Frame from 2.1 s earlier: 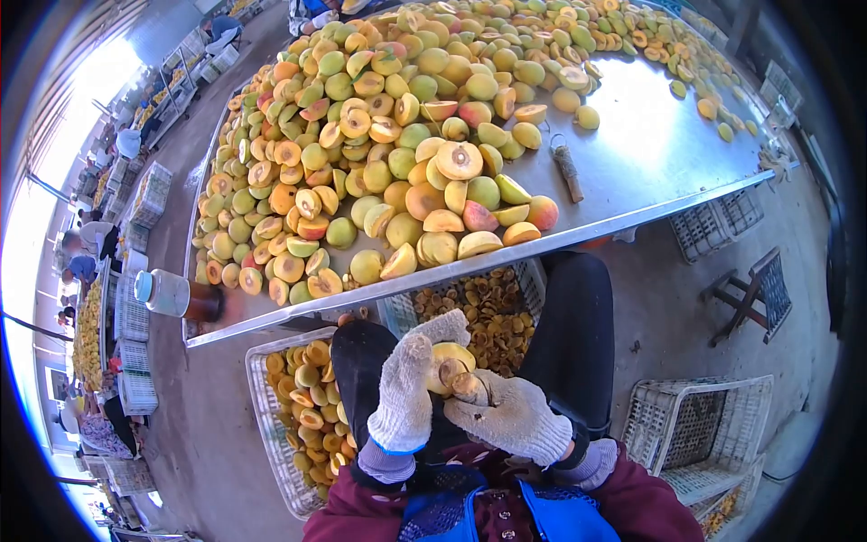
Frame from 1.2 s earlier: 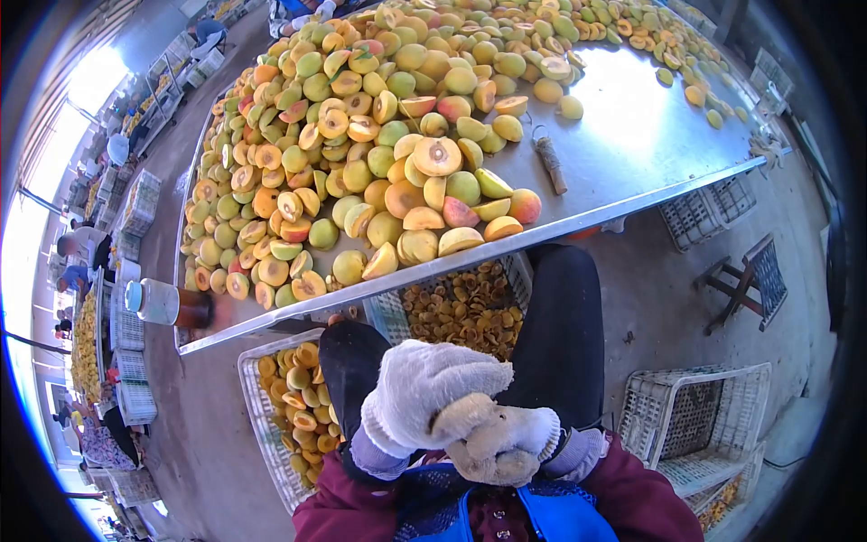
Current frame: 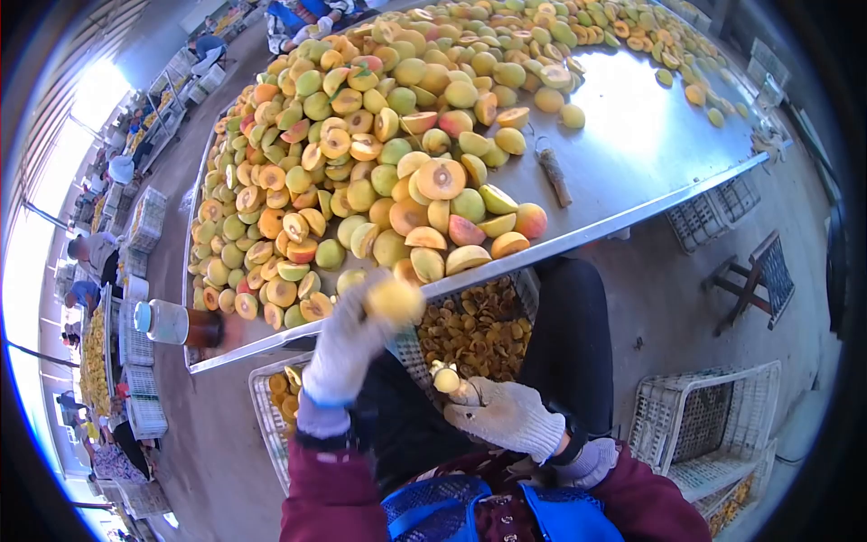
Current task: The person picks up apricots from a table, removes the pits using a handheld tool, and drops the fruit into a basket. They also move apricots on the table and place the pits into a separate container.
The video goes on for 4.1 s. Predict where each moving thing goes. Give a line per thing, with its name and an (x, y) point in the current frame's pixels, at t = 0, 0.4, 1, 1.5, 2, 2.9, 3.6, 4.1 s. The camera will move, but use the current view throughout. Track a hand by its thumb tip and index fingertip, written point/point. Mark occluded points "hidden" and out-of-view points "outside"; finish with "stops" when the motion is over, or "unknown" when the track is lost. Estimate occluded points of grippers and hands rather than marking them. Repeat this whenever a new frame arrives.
pitting tool with metal loop: (461, 390) (482, 366) (465, 389) (462, 402) (468, 408) (462, 410) (480, 424) hidden
yellow apricot half: (396, 301) (452, 366) (420, 372) (434, 384) (446, 391) (435, 396) (472, 394) hidden
left hand: (399, 321)/(396, 286) (450, 406)/(449, 367) (435, 379)/(404, 339) (387, 376)/(428, 339) (415, 377)/(444, 332) (399, 390)/(422, 350) (463, 400)/(468, 367) (485, 382)/(493, 355)
right hand: (449, 414)/(467, 401) (460, 386)/(467, 378) (453, 409)/(476, 389) (441, 430)/(462, 403) (446, 436)/(450, 429) (441, 432)/(460, 411) (461, 450)/(472, 466) (466, 443)/(473, 462)

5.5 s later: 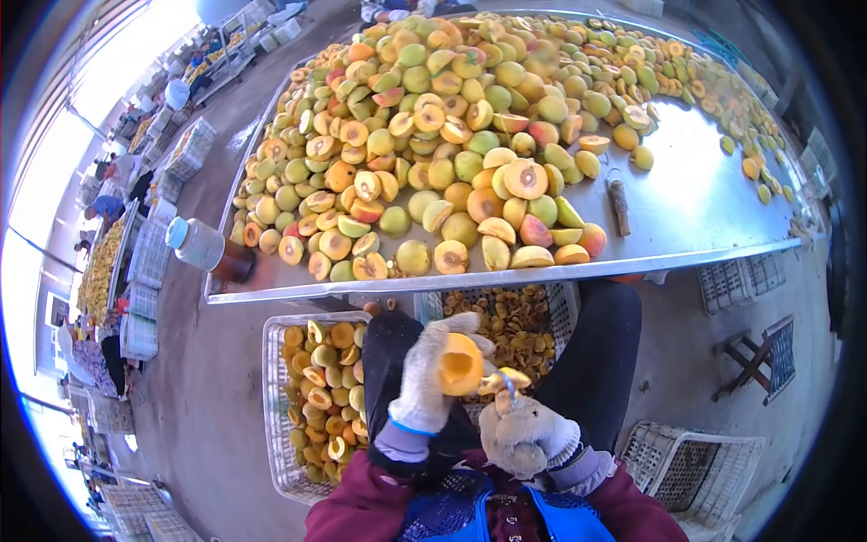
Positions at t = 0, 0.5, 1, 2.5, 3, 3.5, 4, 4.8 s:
pitting tool with metal loop: (505, 397) (493, 387) (499, 378) (508, 389) (497, 395) (513, 408) stops
yellow apricot half: (413, 257) (413, 257) (411, 234) (465, 363) (482, 373) (516, 375) (508, 364) (526, 384)
left hand: (434, 324)/(467, 321) (392, 293)/(387, 273) (423, 247)/(405, 228) (476, 365)/(472, 324) (461, 358)/(479, 329) (518, 371)/(520, 349) (530, 402)/(551, 362) (517, 374)/(543, 357)
right hand: (509, 445)/(502, 451) (476, 421)/(482, 427) (482, 399)/(478, 394) (485, 409)/(487, 399) (475, 411)/(488, 400) (494, 434)/(495, 453) (502, 428)/(487, 432) (512, 433)/(496, 449)

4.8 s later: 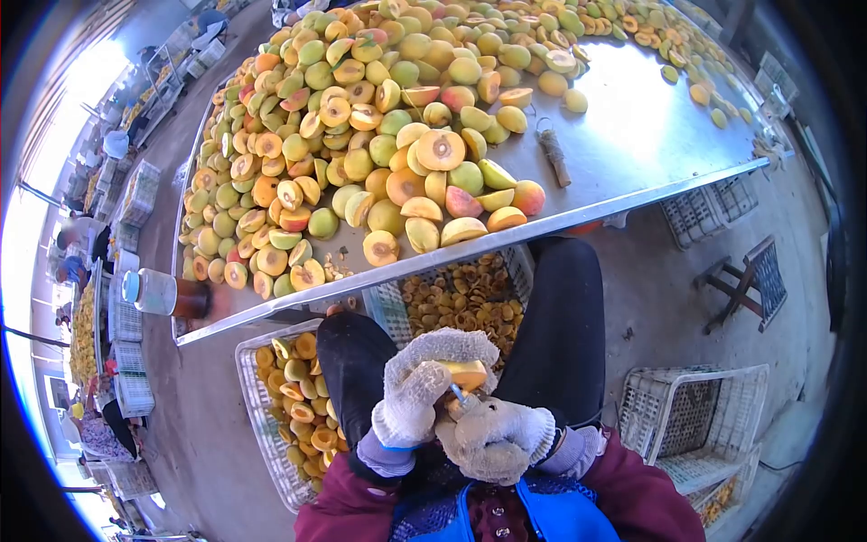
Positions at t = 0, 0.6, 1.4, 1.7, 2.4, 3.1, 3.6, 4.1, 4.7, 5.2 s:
pitting tool with metal loop: (461, 401) (463, 397) (433, 378) (448, 365) (449, 370) (469, 401) (455, 406) (446, 383) (456, 364) (458, 361)
yellow apricot half: (381, 247) (381, 247) (381, 247) (390, 244) (434, 347) (411, 348) (395, 349) hidden hidden hidden
orange apricot half: (421, 209) (421, 209) (421, 209) (421, 209) (421, 209) (421, 209) (421, 209) (421, 207) (373, 245) (437, 341)
yellow-green apricot half: (386, 217) (386, 217) (386, 217) (386, 217) (386, 217) (386, 217) (386, 217) (380, 214) (366, 237) (354, 258)
pale green apricot half: (359, 209) (359, 209) (359, 209) (359, 209) (359, 209) (359, 209) (359, 209) (359, 209) (336, 221) (354, 221)
left hand: (439, 369)/(475, 342) (441, 344)/(481, 327) (318, 322)/(309, 310) (394, 249)/(371, 242) (407, 326)/(435, 321) (477, 360)/(482, 350) (361, 306)/(407, 321) (409, 250)/(455, 223) (383, 241)/(370, 221) (410, 306)/(446, 298)
right hand: (459, 428)/(449, 444) (470, 427)/(459, 446) (420, 406)/(418, 394) (430, 394)/(434, 381) (428, 393)/(450, 375) (455, 430)/(470, 443) (447, 424)/(444, 434) (438, 414)/(457, 423) (442, 389)/(441, 390) (438, 383)/(452, 370)

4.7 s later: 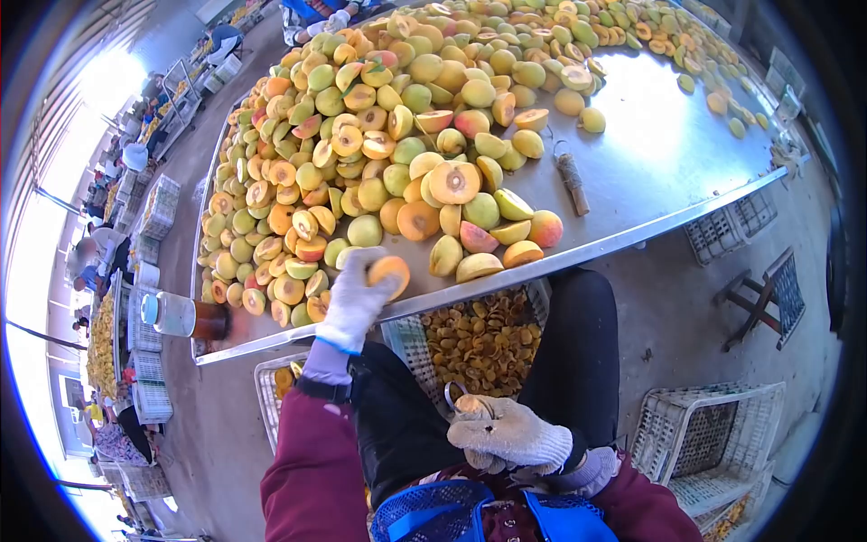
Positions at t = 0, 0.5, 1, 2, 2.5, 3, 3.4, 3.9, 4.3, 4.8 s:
pitting tool with metal loop: (466, 405) (469, 401) (478, 422) (447, 427) (461, 410) (473, 401) (479, 414) (481, 406) (483, 414) (503, 395)
orange apricot half: (389, 276) (451, 377) (477, 397) hidden hidden hidden hidden hidden hidden hidden
yellow-green apricot half: (380, 274) (368, 295) (368, 295) (368, 295) (374, 295) (451, 380) (467, 394) (469, 382) (464, 384) (450, 388)
pale green apricot half: (349, 259) (384, 263) stops
left hand: (397, 278)/(384, 256) (421, 353)/(458, 340) (470, 372)/(491, 363) (332, 347)/(322, 336) (365, 285)/(372, 279) (435, 346)/(465, 344) (472, 370)/(487, 362) (454, 387)/(465, 344) (478, 380)/(474, 352) (460, 398)/(448, 349)
right hand: (451, 431)/(451, 429) (448, 424)/(464, 408) (478, 452)/(475, 466) (442, 458)/(454, 456) (446, 438)/(442, 426) (453, 425)/(468, 408) (461, 436)/(468, 425) (459, 430)/(468, 417) (459, 441)/(462, 450) (479, 418)/(480, 412)

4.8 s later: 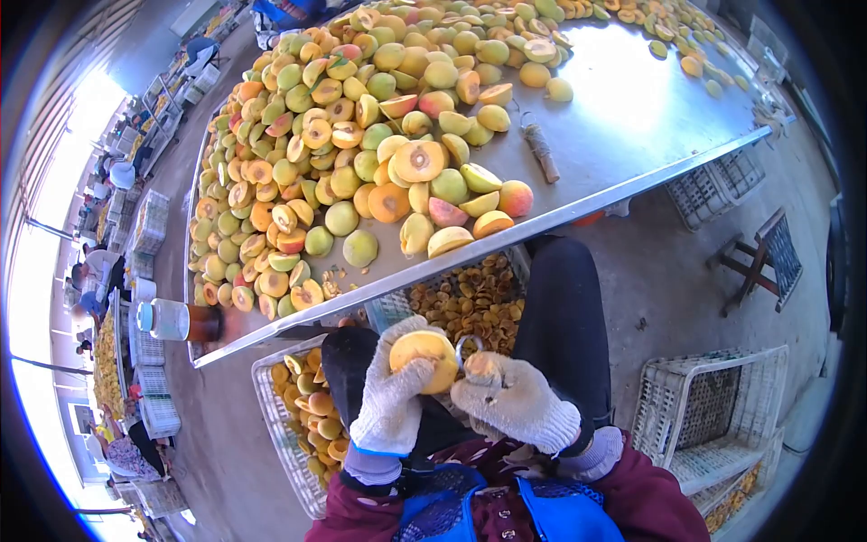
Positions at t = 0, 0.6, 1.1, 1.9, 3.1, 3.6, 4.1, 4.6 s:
pitting tool with metal loop: (477, 364) (457, 386) (470, 396) (476, 382) hidden hidden (369, 457) (402, 428)
yellow-green apricot half: (423, 360) (432, 367) (452, 365) hidden (381, 392) (339, 439) (335, 434) (387, 412)
left hand: (429, 368)/(418, 321) (404, 362)/(415, 330) (449, 377)/(441, 341) (461, 343)/(472, 323) (404, 385)/(386, 351) (358, 429)/(340, 400) (359, 428)/(366, 401) (366, 394)/(397, 367)
right hand: (453, 389)/(455, 383) (441, 405)/(453, 391) (451, 433)/(461, 445) (458, 408)/(469, 429) (395, 448)/(405, 462) (355, 474)/(369, 484) (367, 483)/(376, 493) (394, 461)/(401, 475)

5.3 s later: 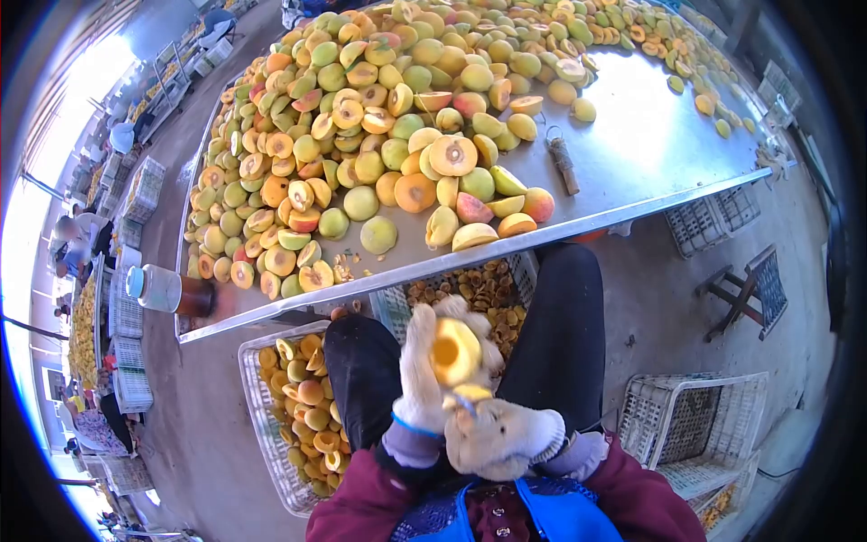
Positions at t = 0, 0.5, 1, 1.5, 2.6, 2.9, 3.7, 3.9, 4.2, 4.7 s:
pitting tool with metal loop: (465, 412) (464, 373) (471, 368) (464, 384) (467, 377) (475, 368) (488, 369) (472, 377) (473, 377) (492, 377)
pale green apricot half: (378, 236) (378, 236) (372, 220) (476, 323) (432, 331) (439, 345) (437, 344) (441, 353) (453, 359) (476, 335)
left hand: (415, 311)/(464, 307) (323, 341)/(322, 329) (357, 203)/(372, 194) (495, 329)/(484, 292) (390, 296)/(443, 292) (395, 314)/(446, 304) (425, 330)/(435, 308) (417, 335)/(436, 309) (425, 352)/(440, 315) (476, 346)/(471, 310)
right hand: (459, 433)/(462, 443) (448, 405)/(454, 410) (456, 391)/(462, 391) (447, 397)/(474, 385) (453, 393)/(474, 377) (458, 390)/(476, 374) (468, 391)/(480, 378) (455, 395)/(473, 380) (454, 395)/(473, 382) (468, 405)/(469, 405)

